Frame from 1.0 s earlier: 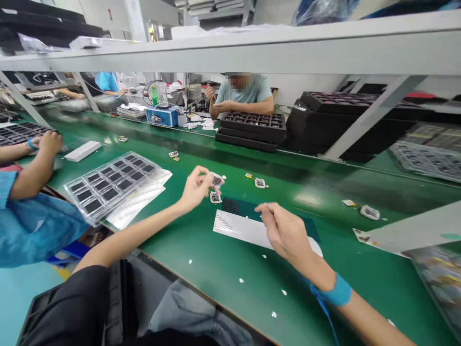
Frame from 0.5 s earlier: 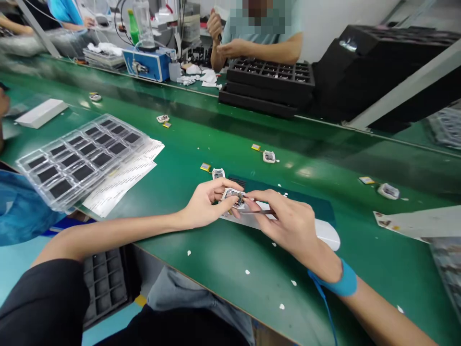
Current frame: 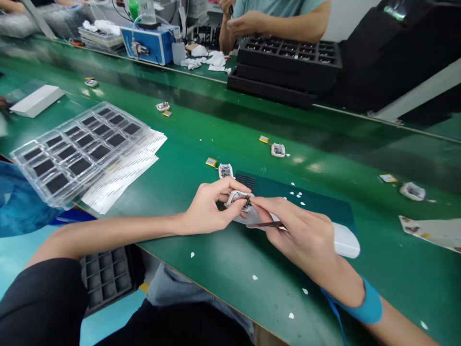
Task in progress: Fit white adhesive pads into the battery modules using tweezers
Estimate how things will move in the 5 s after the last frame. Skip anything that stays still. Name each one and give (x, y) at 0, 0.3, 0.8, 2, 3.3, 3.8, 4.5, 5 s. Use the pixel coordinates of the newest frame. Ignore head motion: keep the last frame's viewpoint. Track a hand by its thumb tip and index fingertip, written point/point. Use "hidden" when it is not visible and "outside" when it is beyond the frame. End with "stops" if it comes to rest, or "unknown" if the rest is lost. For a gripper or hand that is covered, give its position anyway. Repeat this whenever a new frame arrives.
metal tweezers: (268, 224) (270, 212) (272, 225) (265, 220) (268, 197) (313, 183) (277, 192) (307, 179)
white module with yellow battery: (240, 201) (238, 201) (244, 210) (241, 208) (244, 209) (244, 197) (240, 206) (243, 200)
left hand: (247, 203)/(247, 196) (246, 204)/(238, 197) (257, 214)/(254, 205) (249, 216)/(246, 201) (258, 217)/(249, 205) (256, 198)/(248, 197) (250, 206)/(239, 207) (253, 201)/(252, 197)
right hand: (268, 206)/(249, 203) (262, 204)/(254, 203) (278, 207)/(252, 194) (277, 206)/(250, 200) (250, 204)/(259, 211) (289, 172)/(278, 203) (261, 193)/(256, 207) (294, 174)/(283, 186)

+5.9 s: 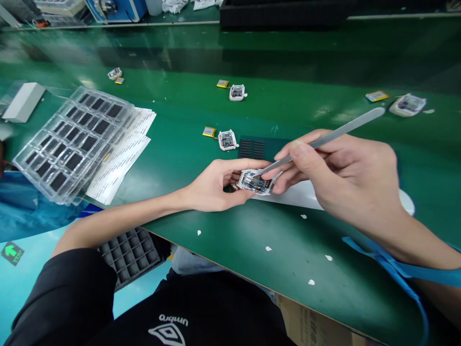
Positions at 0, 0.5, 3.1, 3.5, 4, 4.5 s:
metal tweezers: (318, 142) (317, 141) (350, 135) (434, 129) (305, 203) (290, 209)
white module with yellow battery: (255, 182) (256, 182) (275, 181) (276, 117) (249, 142) (242, 148)
left hand: (257, 199)/(275, 169) (256, 195)/(276, 171) (261, 175)/(266, 171) (252, 126)/(249, 131) (245, 140)/(240, 141) (247, 148)/(231, 154)
right hand: (283, 140)/(278, 164) (281, 141)/(277, 166) (307, 143)/(286, 150) (356, 119)/(321, 112) (286, 174)/(253, 181) (271, 180)/(239, 186)

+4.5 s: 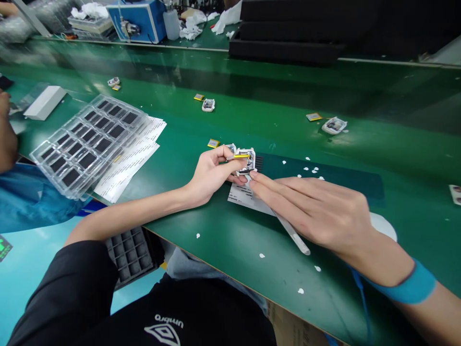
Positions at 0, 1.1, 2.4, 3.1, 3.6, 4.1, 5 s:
metal tweezers: (282, 217) (303, 205) (304, 153) (303, 155) (351, 167) (306, 178) (303, 179)
white module with yellow battery: (244, 161) (244, 160) (114, 76) stops
white module with yellow battery: (208, 105) (208, 105) hidden (182, 113) (285, 171) (272, 171) (257, 171)
left hand: (248, 161)/(233, 165) (254, 162)/(251, 150) (203, 106)/(199, 100) (191, 103)/(187, 105) (299, 159)/(282, 151) (286, 164)/(276, 156) (271, 165)/(263, 164)
right hand: (268, 191)/(239, 194) (267, 190)/(251, 177) (283, 154)/(269, 159) (285, 157)/(268, 159) (326, 149)/(302, 142) (281, 169)/(274, 164) (279, 166)/(272, 169)

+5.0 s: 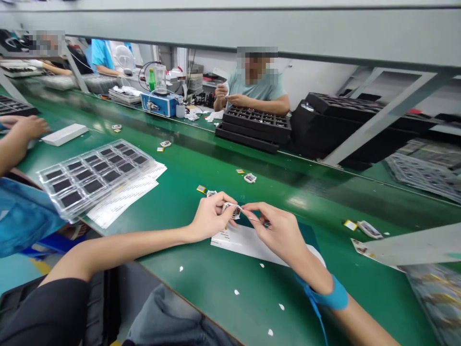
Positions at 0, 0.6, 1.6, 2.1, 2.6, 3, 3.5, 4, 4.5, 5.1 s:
metal tweezers: (261, 221) (255, 228) (250, 226) (249, 229) (247, 233) (265, 228) (263, 210) (272, 216) (248, 224) (248, 222)
white module with yellow battery: (232, 210) (235, 216) (237, 217) (234, 215) (237, 218) (236, 215) (240, 222) (225, 224) stops
left hand: (242, 209)/(236, 208) (244, 213)/(244, 215) (240, 214)/(240, 206) (240, 212)/(238, 208) (243, 218)/(240, 213) (244, 215)/(236, 211) (255, 229)/(238, 218) (229, 228)/(229, 230) (222, 231)/(230, 241) (223, 233)/(228, 241)
right hand: (246, 210)/(242, 212) (261, 212)/(243, 211) (263, 215)/(240, 208) (265, 217)/(244, 215) (253, 218)/(239, 216) (251, 215)/(238, 214) (243, 213)/(249, 222) (262, 200)/(263, 228) (237, 222)/(243, 240) (242, 215)/(240, 232)

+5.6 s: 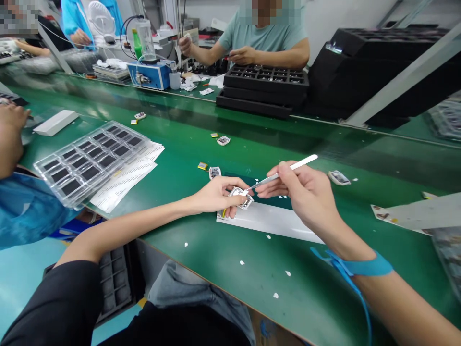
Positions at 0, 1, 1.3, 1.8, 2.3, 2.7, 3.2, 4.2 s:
metal tweezers: (282, 173) (280, 174) (279, 174) (277, 176) (271, 175) (265, 179) (261, 183) (258, 196)
white module with yellow battery: (241, 198) (245, 197) (245, 197) (245, 199) (230, 170) (233, 184) (234, 187) (231, 163)
left hand: (252, 202)/(250, 197) (259, 215)/(257, 193) (258, 216)/(257, 195) (245, 205)/(258, 195) (239, 164)/(236, 167) (233, 180)/(236, 185) (236, 183)/(239, 187) (228, 165)/(224, 164)
right hand: (277, 163)/(266, 178) (271, 166)/(262, 180) (271, 167)/(261, 180) (268, 169)/(258, 184) (260, 173)/(256, 182) (257, 176)/(248, 182) (255, 179)/(246, 176) (256, 191)/(233, 184)

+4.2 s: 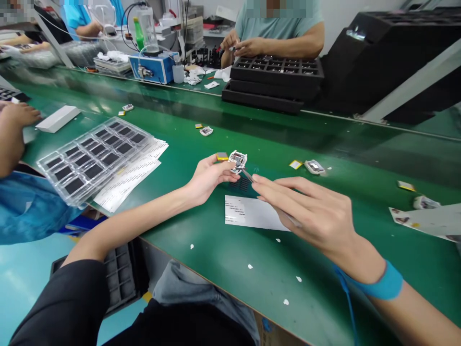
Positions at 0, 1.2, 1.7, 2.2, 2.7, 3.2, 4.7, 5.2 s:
metal tweezers: (270, 199) (261, 208) (274, 195) (275, 189) (276, 194) (276, 200) (274, 210) (271, 207)
white module with yellow battery: (238, 161) (232, 169) (235, 166) (236, 165) (208, 131) (202, 130) stops
white module with yellow battery: (206, 131) (206, 131) (206, 131) (206, 131) (206, 131) (188, 126) (247, 185) (243, 187)
left hand: (236, 164)/(231, 163) (236, 170)/(223, 174) (240, 168)/(233, 167) (244, 170)/(234, 165) (199, 137)/(204, 132) (192, 127)/(185, 124) (251, 180)/(251, 185) (246, 185)/(252, 186)
right hand: (268, 193)/(243, 186) (264, 199)/(237, 196) (262, 191)/(245, 177) (264, 188)/(249, 178) (267, 191)/(249, 181) (269, 193)/(253, 187) (260, 195)/(248, 186) (269, 192)/(255, 192)

